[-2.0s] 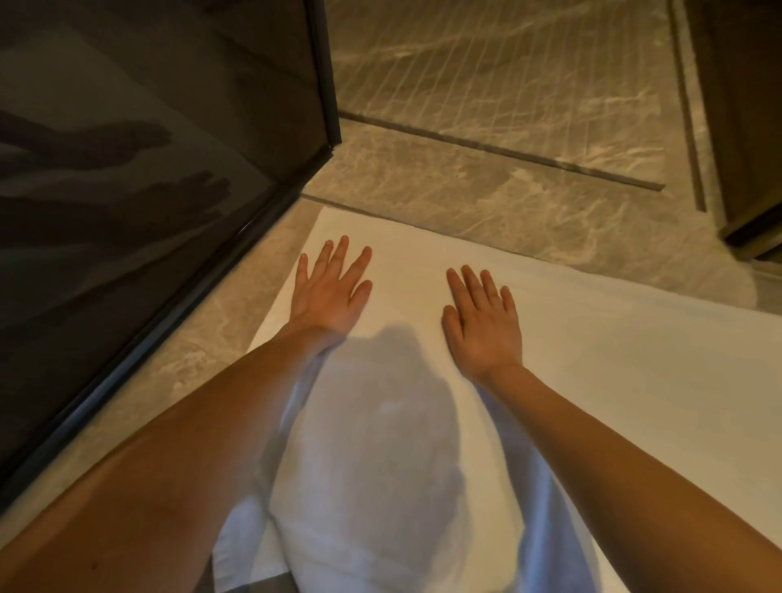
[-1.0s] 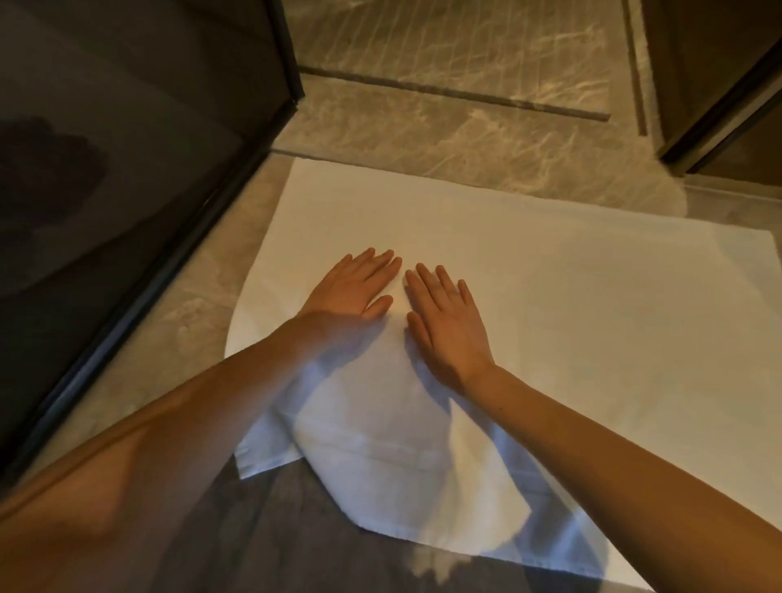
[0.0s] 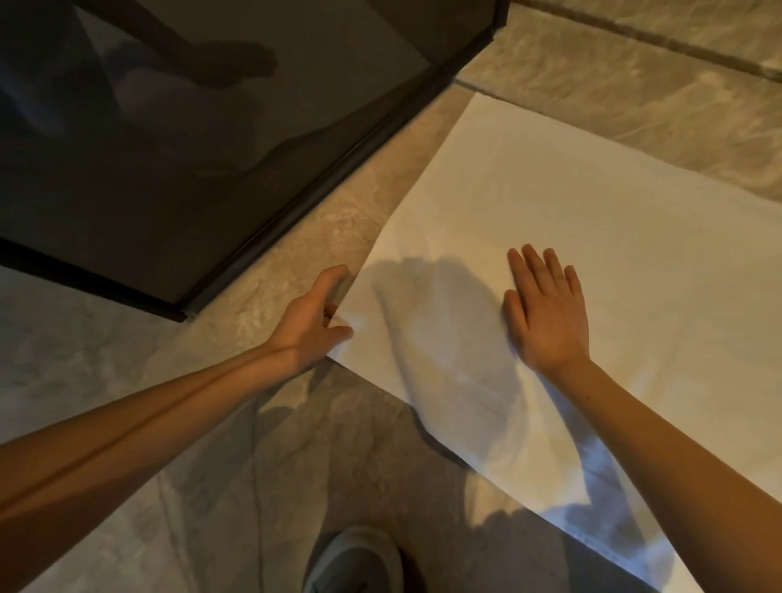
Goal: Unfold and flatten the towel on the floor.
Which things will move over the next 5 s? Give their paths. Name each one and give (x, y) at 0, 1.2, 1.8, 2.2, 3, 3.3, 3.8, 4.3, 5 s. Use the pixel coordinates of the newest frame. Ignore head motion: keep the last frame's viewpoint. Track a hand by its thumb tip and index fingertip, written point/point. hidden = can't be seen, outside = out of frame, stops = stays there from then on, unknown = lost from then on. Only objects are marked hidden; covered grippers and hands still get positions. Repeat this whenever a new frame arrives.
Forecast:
white towel: (629, 342) (656, 373) (641, 353) (643, 349) (658, 347) (659, 345) (655, 341) (673, 352) (594, 318)
left hand: (351, 327)/(347, 265) (513, 224)/(525, 183) (505, 172)/(513, 140) (522, 232)/(536, 197) (500, 304)/(511, 268) (410, 276)/(420, 240) (436, 344)/(449, 305) (406, 329)/(418, 284) (545, 392)/(569, 357)
right hand: (514, 290)/(518, 253) (608, 236)/(637, 202) (649, 216)/(683, 193) (555, 212)/(581, 184) (528, 287)/(553, 259) (678, 393)/(714, 365) (496, 358)/(523, 323) (566, 399)/(606, 366) (573, 386)/(600, 354)

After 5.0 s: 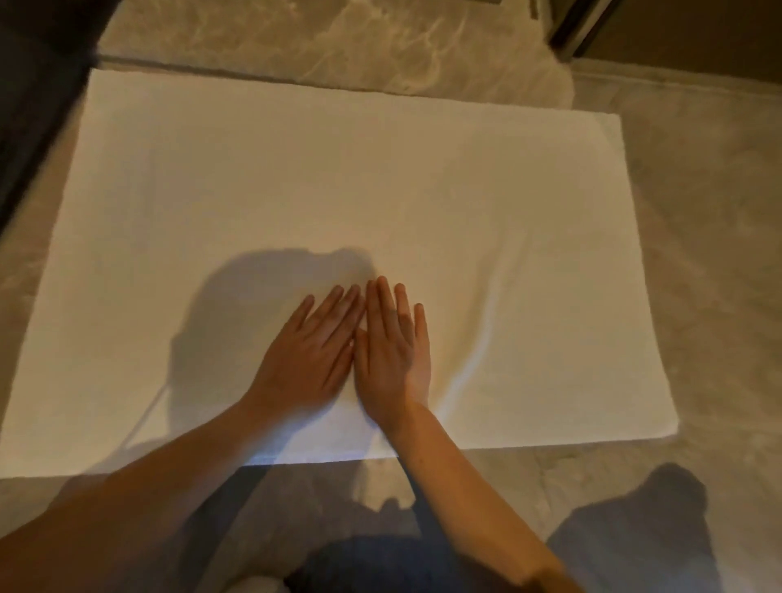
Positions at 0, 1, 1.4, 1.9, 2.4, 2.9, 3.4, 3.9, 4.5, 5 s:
white towel: (354, 257) (362, 248) (350, 259) (356, 254) (359, 257) (356, 258) (361, 265) (370, 267) stops
left hand: (347, 345)/(355, 301) (417, 376)/(425, 326) (424, 330)/(430, 282) (398, 300)/(404, 256) (372, 255)/(376, 213) (372, 254)/(375, 213) (398, 221)/(402, 184) (410, 167)/(410, 127) (403, 171)/(404, 138) (400, 170)/(403, 135)
right hand: (366, 326)/(377, 285) (576, 368)/(605, 339) (468, 319)/(493, 282) (567, 321)/(598, 296) (386, 254)/(399, 218) (591, 282)/(621, 261) (500, 218)/(521, 186) (499, 187)/(520, 156) (580, 171)/(597, 146) (537, 157)/(548, 128)

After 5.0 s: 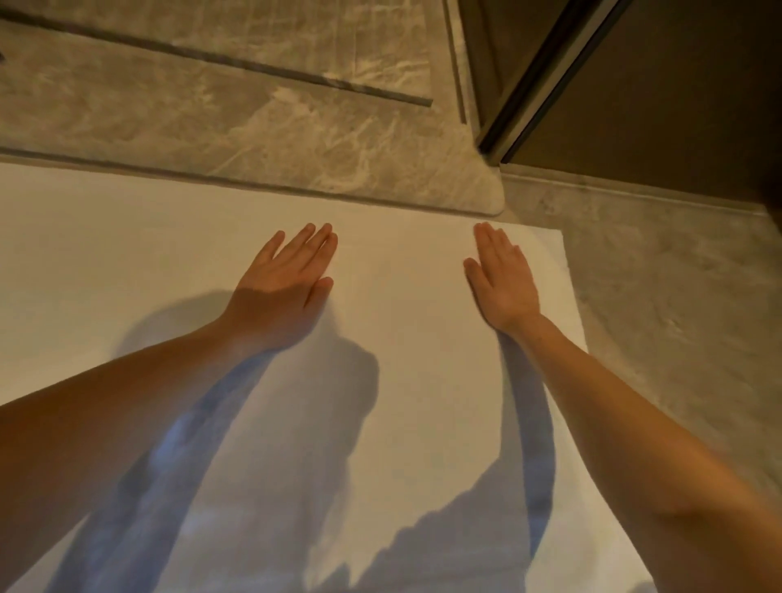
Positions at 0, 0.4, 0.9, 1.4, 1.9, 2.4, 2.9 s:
white towel: (293, 385) (285, 393) (277, 395) (279, 405) (268, 402) (276, 396) (274, 403)
left hand: (321, 278)/(326, 237) (325, 279)/(331, 235) (319, 278)/(325, 236) (230, 422)/(242, 363) (241, 433)/(253, 373) (346, 499)/(360, 432) (352, 534)/(361, 464)
right hand: (471, 260)/(481, 229) (515, 254)/(536, 230) (550, 384)/(570, 351) (365, 395)/(391, 349) (478, 436)/(493, 392) (429, 477)/(443, 423) (431, 492)/(455, 438)

